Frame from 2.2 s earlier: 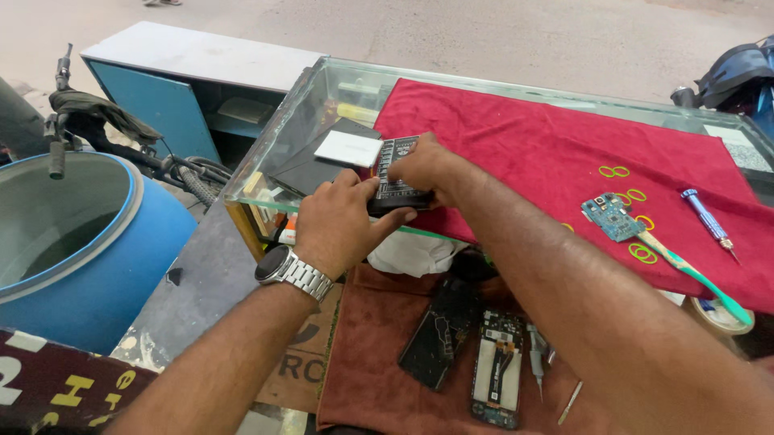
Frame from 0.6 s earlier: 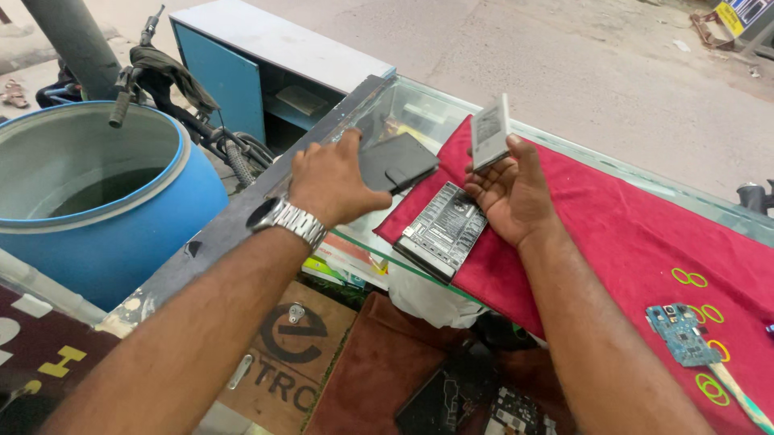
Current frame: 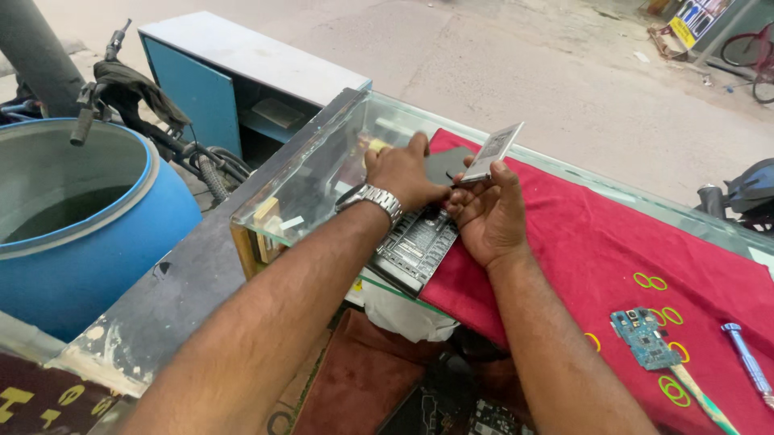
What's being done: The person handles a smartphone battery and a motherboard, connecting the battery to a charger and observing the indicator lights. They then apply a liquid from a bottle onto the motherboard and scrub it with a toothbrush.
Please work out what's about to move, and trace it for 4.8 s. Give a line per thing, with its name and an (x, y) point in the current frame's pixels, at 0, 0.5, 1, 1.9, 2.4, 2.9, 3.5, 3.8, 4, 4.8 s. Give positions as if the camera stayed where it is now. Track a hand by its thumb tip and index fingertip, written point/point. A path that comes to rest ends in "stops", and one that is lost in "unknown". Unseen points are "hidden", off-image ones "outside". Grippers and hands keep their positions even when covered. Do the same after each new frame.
white smartphone battery: (492, 152) (477, 154) (382, 178) (359, 183) (356, 186) (359, 186) (359, 191) stops
phone in black wallet case: (445, 167) (434, 165) (432, 158) stops
left hand: (451, 193)/(425, 153) (419, 186)/(418, 148) (418, 318)/(384, 252) (377, 296)/(352, 248) (384, 312)/(351, 247) (378, 313)/(350, 232) (365, 304)/(356, 235) (366, 300)/(359, 229) (368, 305)/(359, 232) (373, 304)/(366, 235)
right hand: (501, 164)/(468, 161) (485, 171)/(458, 166) (387, 214)/(403, 187) (361, 214)/(386, 184) (360, 214)/(384, 185) (360, 219)/(385, 190) (361, 220)/(384, 189) (363, 216)/(379, 191) (363, 216)/(380, 190) (368, 215)/(384, 187)

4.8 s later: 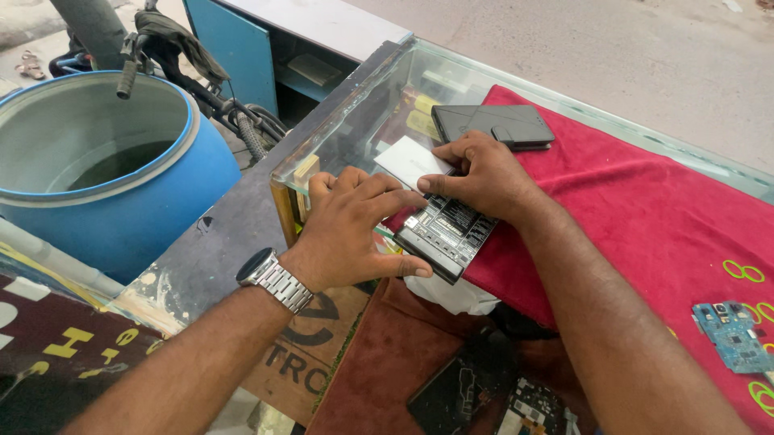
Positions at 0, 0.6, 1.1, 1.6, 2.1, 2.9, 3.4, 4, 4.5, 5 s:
battery charger board with LED display: (447, 232) (447, 232) (447, 232) (447, 232) (447, 232) (447, 240) (443, 236) (433, 236) (430, 239) (437, 242)
left hand: (425, 282)/(419, 208) (418, 279)/(415, 207) (418, 278)/(412, 209) (417, 279)/(412, 204) (412, 279)/(412, 209) (417, 278)/(418, 206) (369, 283)/(350, 236) outside outside (224, 412)/(232, 419)
right hand: (420, 186)/(437, 155) (422, 192)/(431, 156) (426, 201)/(426, 165) (424, 210)/(421, 165) (431, 207)/(424, 180) (450, 221)/(431, 212) (454, 225)/(430, 209) (459, 215)/(427, 203) (460, 216)/(424, 201) (462, 221)/(428, 208)

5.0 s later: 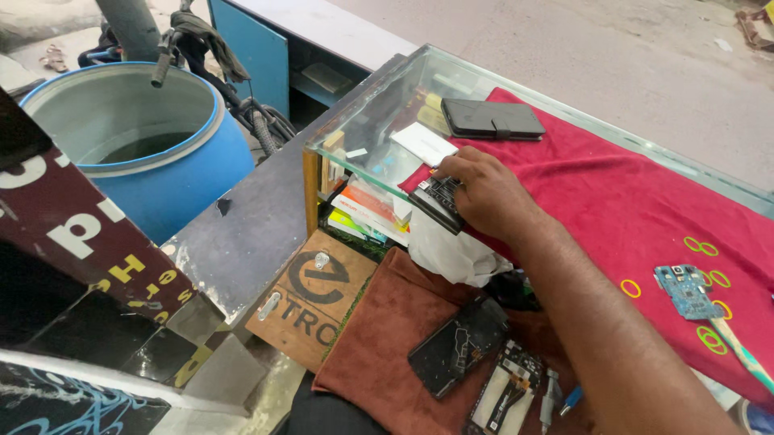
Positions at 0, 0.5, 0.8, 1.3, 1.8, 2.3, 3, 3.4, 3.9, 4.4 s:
dark charging cable with white plug: hidden (225, 351) (221, 249) (302, 262) (387, 222) stops
left hand: (244, 363)/(251, 371) (238, 281)/(246, 283) (239, 164)/(252, 157) (377, 161)/(377, 165) (403, 215)/(394, 213) (408, 213)/(397, 214) stops
right hand: (467, 187)/(438, 176) (467, 190)/(440, 179) (465, 188)/(440, 175) (467, 187)/(442, 173) (468, 184)/(444, 172) (470, 185)/(444, 173) (466, 187)/(443, 177) (474, 186)/(452, 161) (471, 187)/(448, 162) (478, 184)/(462, 152)

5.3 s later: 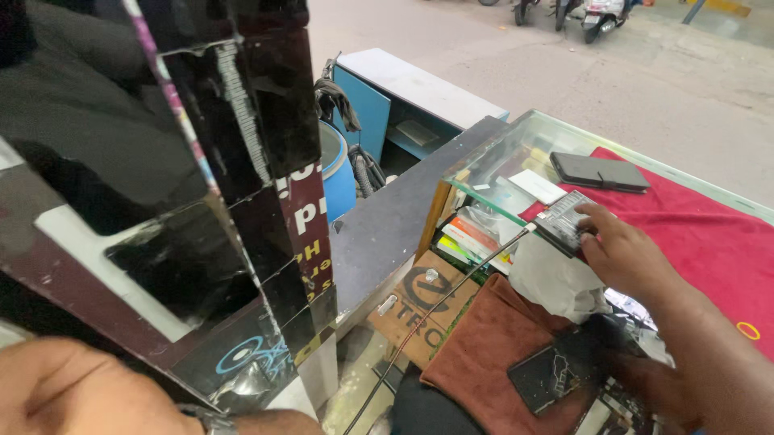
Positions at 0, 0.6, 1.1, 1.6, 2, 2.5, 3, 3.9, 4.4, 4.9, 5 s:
white smartphone battery: (537, 186) (537, 186) (537, 186) (537, 186) (537, 186) (537, 186) (526, 215) (597, 245) (593, 280) (544, 283) (541, 282)
battery charger board with LED display: (568, 220) (587, 244) (600, 262) (585, 240) (612, 237) (609, 232) (606, 214) stops
dark charging cable with white plug: (426, 317) (426, 317) (426, 317) (426, 317) (426, 317) (514, 267) (504, 266) (520, 255) (463, 294) stops
left hand: (103, 341)/(145, 308) outside/(108, 363) outside/(1, 324) (202, 343)/(254, 288) (321, 248)/(329, 238) (527, 277)/(513, 256) (524, 287)/(507, 257) (523, 255)/(509, 239) (563, 220)/(573, 221) (567, 221)/(553, 234) (566, 221)/(555, 234)

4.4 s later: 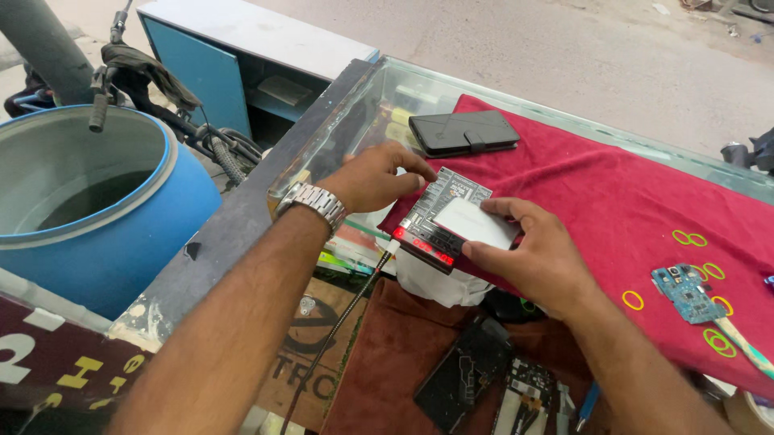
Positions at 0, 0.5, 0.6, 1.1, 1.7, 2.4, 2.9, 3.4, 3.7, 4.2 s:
white smartphone battery: (476, 225) (433, 241) (429, 241) (428, 239) (436, 249) (429, 243) (429, 244) (423, 245) (424, 243) (429, 244)
left hand: (421, 186)/(432, 182) (424, 186)/(418, 201) (423, 188)/(420, 202) (420, 194)/(415, 206) (414, 196)/(434, 195) (417, 204)/(433, 197) stops
right hand: (466, 253)/(483, 204) (427, 279)/(453, 215) (425, 282)/(449, 218) (421, 285)/(446, 219) (431, 284)/(456, 239) (431, 277)/(454, 234) stops

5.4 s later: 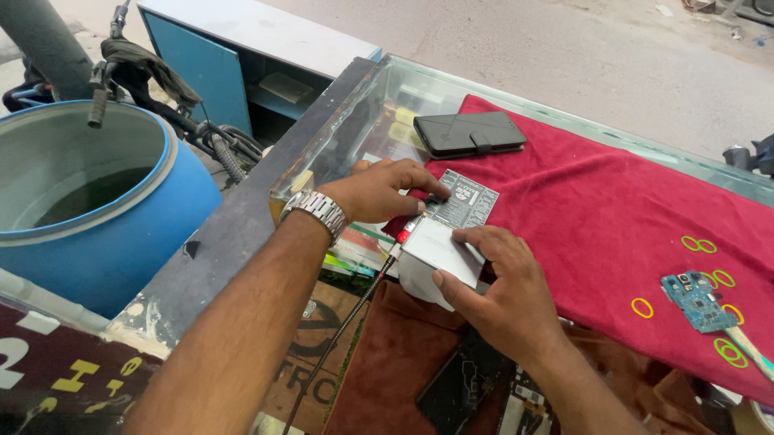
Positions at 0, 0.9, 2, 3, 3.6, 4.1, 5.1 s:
white smartphone battery: (444, 253) (444, 250) (440, 145) (414, 149) (408, 159) stops
left hand: (420, 213)/(444, 200) (417, 214)/(422, 211) (381, 167)/(382, 166) (400, 193)/(403, 197) (403, 205)/(410, 203) (403, 208)/(409, 207) (399, 210)/(411, 204)
right hand: (440, 277)/(459, 238) (440, 279)/(462, 237) (443, 154)/(452, 124) (433, 161)/(431, 124) (424, 164)/(415, 147) stops

